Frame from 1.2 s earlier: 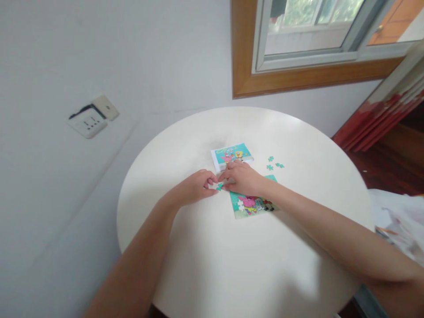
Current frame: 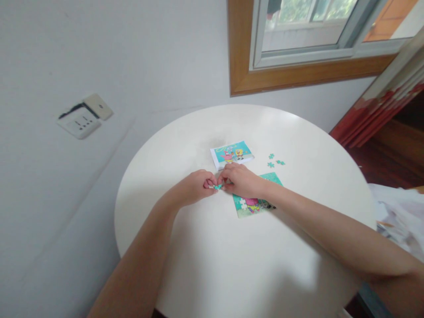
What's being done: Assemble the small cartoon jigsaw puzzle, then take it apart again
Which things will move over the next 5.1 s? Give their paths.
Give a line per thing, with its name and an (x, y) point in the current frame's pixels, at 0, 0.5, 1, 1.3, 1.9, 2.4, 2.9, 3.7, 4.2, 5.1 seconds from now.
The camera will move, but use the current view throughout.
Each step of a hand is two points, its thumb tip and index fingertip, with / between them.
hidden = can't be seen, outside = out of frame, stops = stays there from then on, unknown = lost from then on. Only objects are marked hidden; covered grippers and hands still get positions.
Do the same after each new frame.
teal jigsaw piece: (218, 187) (225, 178) (241, 191) (241, 197) (240, 200) (241, 204) (241, 203) (241, 204) (241, 204) hidden
left hand: (216, 191)/(215, 188) (224, 183)/(220, 182) (235, 199)/(233, 196) (236, 207)/(236, 197) (238, 210)/(235, 197) (239, 211)/(237, 197) (239, 211)/(237, 198) (240, 201)/(236, 196) (239, 197)/(234, 196) (252, 207)/(258, 184)
right hand: (227, 185)/(220, 185) (227, 174)/(230, 181) (244, 191)/(247, 195) (242, 197)/(246, 199) (242, 200)/(245, 200) (245, 200)/(247, 197) (248, 201)/(246, 199) (275, 163)/(268, 166) (280, 157)/(273, 158) (288, 150)/(281, 150)

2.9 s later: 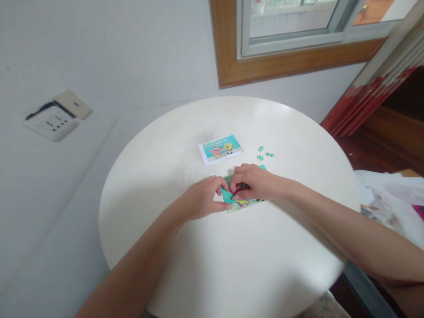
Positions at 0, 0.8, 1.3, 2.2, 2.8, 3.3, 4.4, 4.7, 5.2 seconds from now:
teal jigsaw piece: (260, 157) (260, 157) (260, 157) (260, 157) (259, 156) (260, 157) (262, 160) (261, 160) (280, 139)
left hand: (228, 207)/(226, 193) (229, 197)/(225, 192) (227, 192)/(223, 192) (241, 202)/(247, 179) stops
right hand: (237, 196)/(235, 194) (262, 156)/(255, 160) (268, 150)/(261, 151) (276, 142)/(270, 143) (266, 156)/(258, 152) (266, 158)/(262, 155) (263, 161)/(265, 160) (264, 159)/(261, 158) (281, 137)/(278, 137)

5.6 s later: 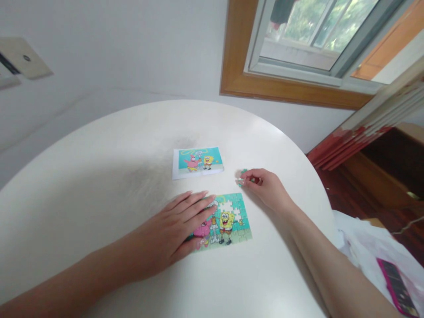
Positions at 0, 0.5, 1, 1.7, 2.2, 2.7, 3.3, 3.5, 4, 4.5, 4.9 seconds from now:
teal jigsaw piece: (244, 171) (244, 171) (244, 171) (245, 171) (246, 173) (248, 172) (246, 177) (234, 198) (229, 205) stops
left hand: (201, 240)/(218, 211) (202, 239)/(219, 211) (202, 239)/(219, 211) (202, 238)/(219, 210) (203, 239)/(219, 211) (203, 240)/(220, 211) (204, 241)/(219, 212) (205, 241)/(219, 211) (203, 239)/(220, 214) (202, 238)/(224, 224) (203, 237)/(225, 224)
right hand: (245, 181)/(241, 180) (257, 184)/(251, 178) (261, 184)/(252, 185) (252, 177)/(245, 170) (248, 174)/(246, 173) (251, 176)/(246, 175) (248, 180)/(243, 177) (236, 199)/(235, 199) (231, 204)/(231, 207) (230, 204)/(232, 203) (235, 199)/(232, 201)

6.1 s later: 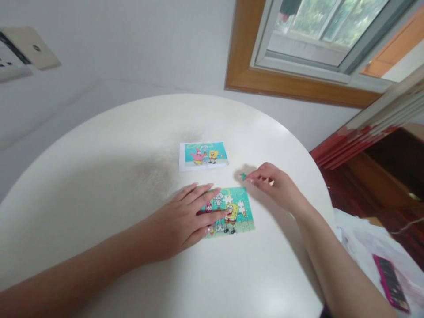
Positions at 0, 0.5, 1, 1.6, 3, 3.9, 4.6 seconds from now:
teal jigsaw piece: (243, 176) (243, 176) (243, 177) (244, 178) (243, 179) (229, 194) (226, 198)
right hand: (252, 181)/(246, 181) (249, 177)/(244, 171) (247, 179)/(243, 176) (248, 179)/(244, 174) (247, 181)/(243, 178) (237, 195)/(228, 196) (231, 198)/(225, 199)

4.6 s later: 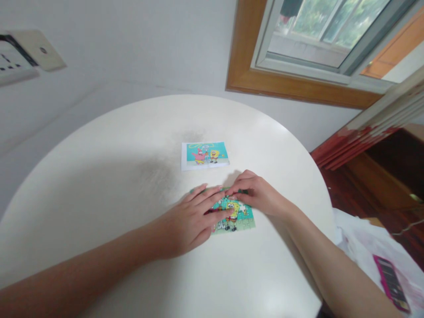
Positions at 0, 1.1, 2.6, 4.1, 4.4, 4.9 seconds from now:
teal jigsaw piece: (227, 196) (229, 198) (228, 198) (232, 194) (237, 187) (239, 189)
right hand: (232, 196)/(226, 197) (243, 189)/(234, 190) (232, 198)/(225, 199) (232, 192)/(234, 195) (238, 187)/(235, 186) (239, 187)/(243, 189)

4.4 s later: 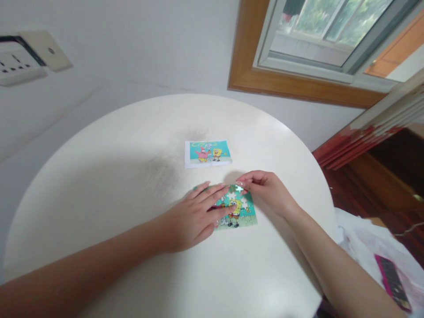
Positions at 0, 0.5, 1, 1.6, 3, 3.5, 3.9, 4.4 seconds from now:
teal jigsaw piece: (239, 185) (241, 186) (233, 194) stops
right hand: (240, 185)/(238, 183) (241, 184)/(246, 187) (235, 192)/(236, 195) (235, 192)/(236, 193) (263, 181)/(262, 181) (254, 179)/(250, 173) (258, 179)/(248, 173) (256, 179)/(251, 177)

